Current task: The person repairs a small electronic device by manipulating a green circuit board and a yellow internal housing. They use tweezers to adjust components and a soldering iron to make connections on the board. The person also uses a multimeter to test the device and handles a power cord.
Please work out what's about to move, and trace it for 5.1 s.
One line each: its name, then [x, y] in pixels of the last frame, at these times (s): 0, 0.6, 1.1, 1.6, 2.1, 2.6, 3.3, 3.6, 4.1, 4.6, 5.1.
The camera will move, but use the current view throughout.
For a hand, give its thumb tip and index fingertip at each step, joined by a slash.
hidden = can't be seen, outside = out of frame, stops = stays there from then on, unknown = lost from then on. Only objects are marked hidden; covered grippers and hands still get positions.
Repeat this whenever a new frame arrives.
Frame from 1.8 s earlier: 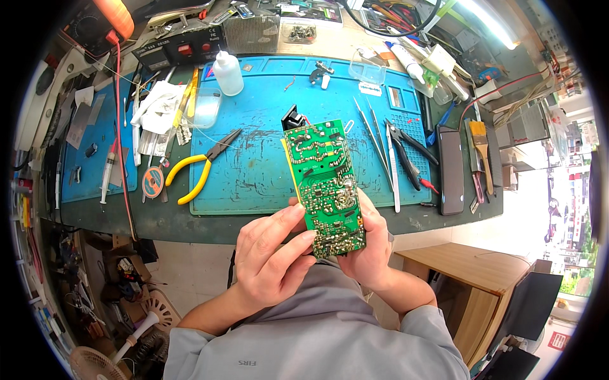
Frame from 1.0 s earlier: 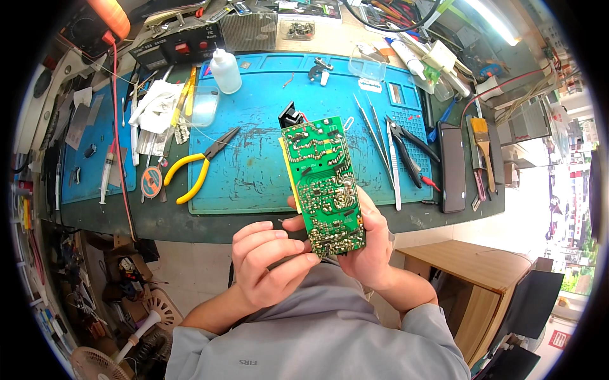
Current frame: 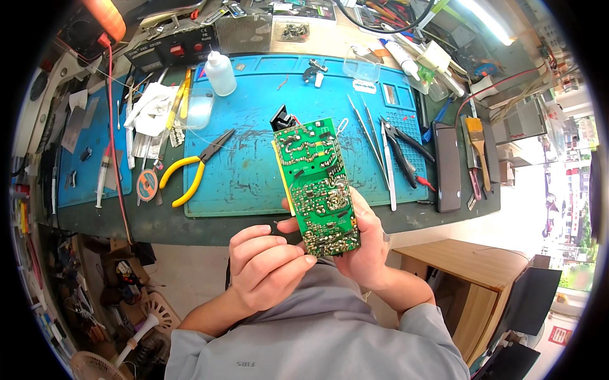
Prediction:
green circuit board with yellow components: [317, 187] [316, 188] [317, 189] [285, 178] [284, 190] [277, 192] [277, 192] [277, 192] [275, 192] stops
metal tweezers with yellow patch: hidden hidden hidden [331, 159] [371, 210] [358, 213] [355, 203] [356, 199] [350, 213] [342, 215] [332, 211]
left hand: [306, 254]/[309, 258] [307, 255]/[309, 260] [306, 256]/[306, 259] [256, 230]/[255, 204] [292, 257]/[277, 207] [292, 268]/[275, 210] [296, 261]/[276, 208] [296, 262]/[275, 208] [296, 263]/[274, 211] stops
right hand: [354, 202]/[311, 183] [352, 202]/[311, 185] [351, 207]/[316, 184] [282, 214]/[309, 165] [339, 217]/[327, 176] [316, 220]/[316, 198] [315, 213]/[314, 193] [310, 211]/[312, 191] [314, 212]/[312, 196] [308, 212]/[310, 195] [314, 214]/[310, 195]

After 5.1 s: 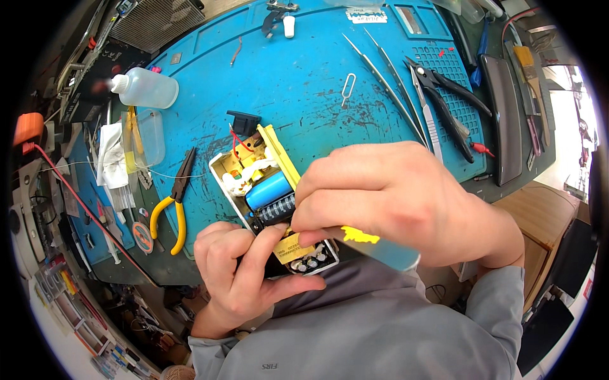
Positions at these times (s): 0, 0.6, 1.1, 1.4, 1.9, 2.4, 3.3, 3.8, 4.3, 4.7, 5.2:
metal tweezers with yellow patch: [354, 236] [373, 222] [373, 223] [372, 235] [378, 229] [380, 222] [385, 225] [386, 234] [380, 241] [383, 233] [381, 240]

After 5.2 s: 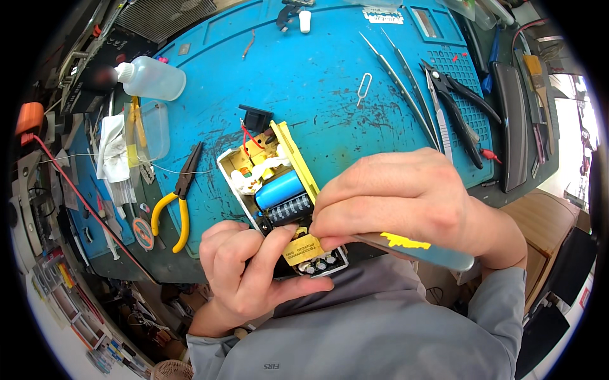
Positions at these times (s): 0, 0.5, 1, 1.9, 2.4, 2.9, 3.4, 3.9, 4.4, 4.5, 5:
green circuit board with yellow components: [283, 199] [283, 199] [282, 200] [283, 199] [285, 197] [242, 230] [258, 244] [275, 231] [279, 233] [278, 233] [272, 232]
metal tweezers with yellow patch: [392, 243] [393, 244] [388, 252] [397, 233] [461, 167] [355, 226] [347, 240] [331, 203] [327, 220] [326, 220] [319, 214]
left hand: [328, 278]/[285, 230] [328, 278]/[287, 231] [328, 278]/[287, 230] [329, 277]/[286, 230] [331, 264]/[286, 227] [210, 340]/[225, 225] [202, 322]/[252, 226] [264, 315]/[269, 233] [266, 277]/[262, 223] [268, 276]/[261, 224] [276, 280]/[251, 235]
right hand: [333, 243]/[327, 222] [332, 245]/[327, 222] [339, 244]/[329, 223] [329, 240]/[323, 220] [365, 205]/[351, 183] [320, 250]/[321, 218] [303, 260]/[329, 229] [301, 237]/[321, 203] [303, 250]/[315, 222] stops

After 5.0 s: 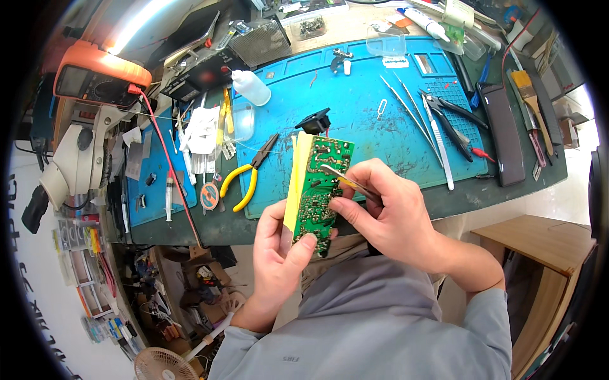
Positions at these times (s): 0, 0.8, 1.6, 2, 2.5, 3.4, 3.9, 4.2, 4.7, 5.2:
green circuit board with yellow components: [317, 195] [350, 196] [345, 199] [344, 191] stops
metal tweezers with yellow patch: [350, 183] [408, 169] [440, 178] [443, 185] [449, 211] [407, 225] [405, 227] [406, 221] [409, 227] [408, 225]
left hand: [313, 236]/[301, 200] [360, 245]/[336, 210] [354, 257]/[328, 213] [362, 251]/[327, 201] [350, 257]/[321, 198] [353, 259]/[322, 201] [353, 258]/[322, 203] stops
right hand: [339, 207]/[348, 186] [414, 175]/[406, 155] [435, 184]/[432, 165] [432, 189]/[430, 160] [416, 210]/[412, 196] [369, 224]/[360, 203] [367, 225]/[360, 204] stops

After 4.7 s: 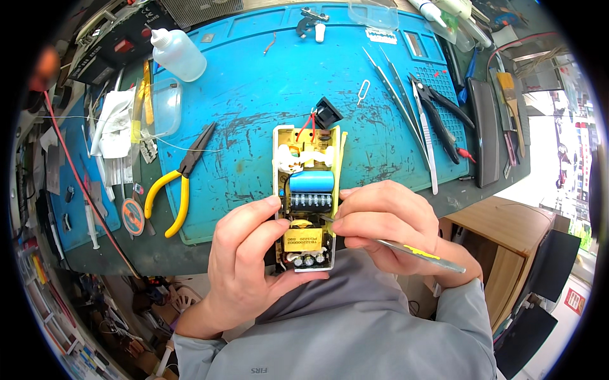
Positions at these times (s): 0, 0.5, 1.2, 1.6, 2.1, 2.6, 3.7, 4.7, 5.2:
green circuit board with yellow components: [307, 198] [306, 198] [305, 198] [305, 198] [301, 198] [298, 198] [296, 199] [288, 179] [262, 186]
metal tweezers with yellow patch: [398, 246] [398, 245] [399, 244] [399, 244] [397, 248] [398, 246] [432, 229] [396, 127] [396, 127]
right hand: [339, 238]/[338, 222] [338, 236]/[337, 219] [337, 234]/[337, 219] [338, 235]/[338, 220] [339, 231]/[335, 221] [338, 235]/[340, 217] [365, 218]/[367, 198] unknown

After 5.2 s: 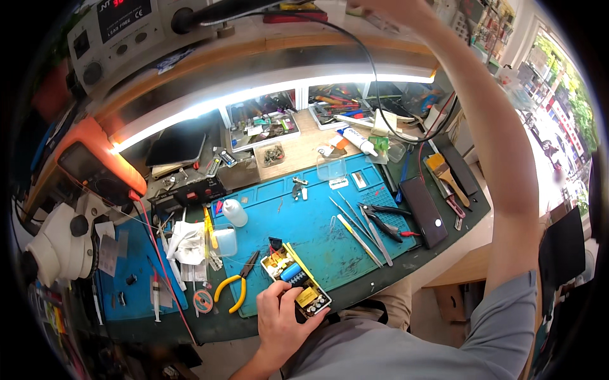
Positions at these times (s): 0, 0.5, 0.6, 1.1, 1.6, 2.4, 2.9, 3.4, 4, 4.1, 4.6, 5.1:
green circuit board with yellow components: [295, 280] [304, 282] [308, 281] [308, 284] [307, 284] [305, 285] [303, 285] [302, 285] [301, 285] [301, 284] [319, 295] [319, 295]
metal tweezers with yellow patch: [359, 239] [359, 239] [359, 239] [359, 239] [359, 239] [359, 239] [359, 239] [359, 239] [359, 239] [359, 239] [359, 239] [372, 241]
blue and yellow soldering iron: hidden [441, 101] [429, 221] [370, 274] [364, 278] [360, 273] [360, 271] [362, 273] [362, 272] [373, 270] [477, 218] [481, 222]
right hand: outside [480, 133]/[454, 128] [443, 221]/[428, 198] [350, 280]/[355, 273] [342, 281]/[345, 274] [334, 282]/[341, 273] [332, 283]/[342, 273] [333, 283]/[342, 275] [335, 282]/[343, 271] [349, 282]/[354, 269] [497, 208]/[485, 217] [498, 210]/[487, 216]

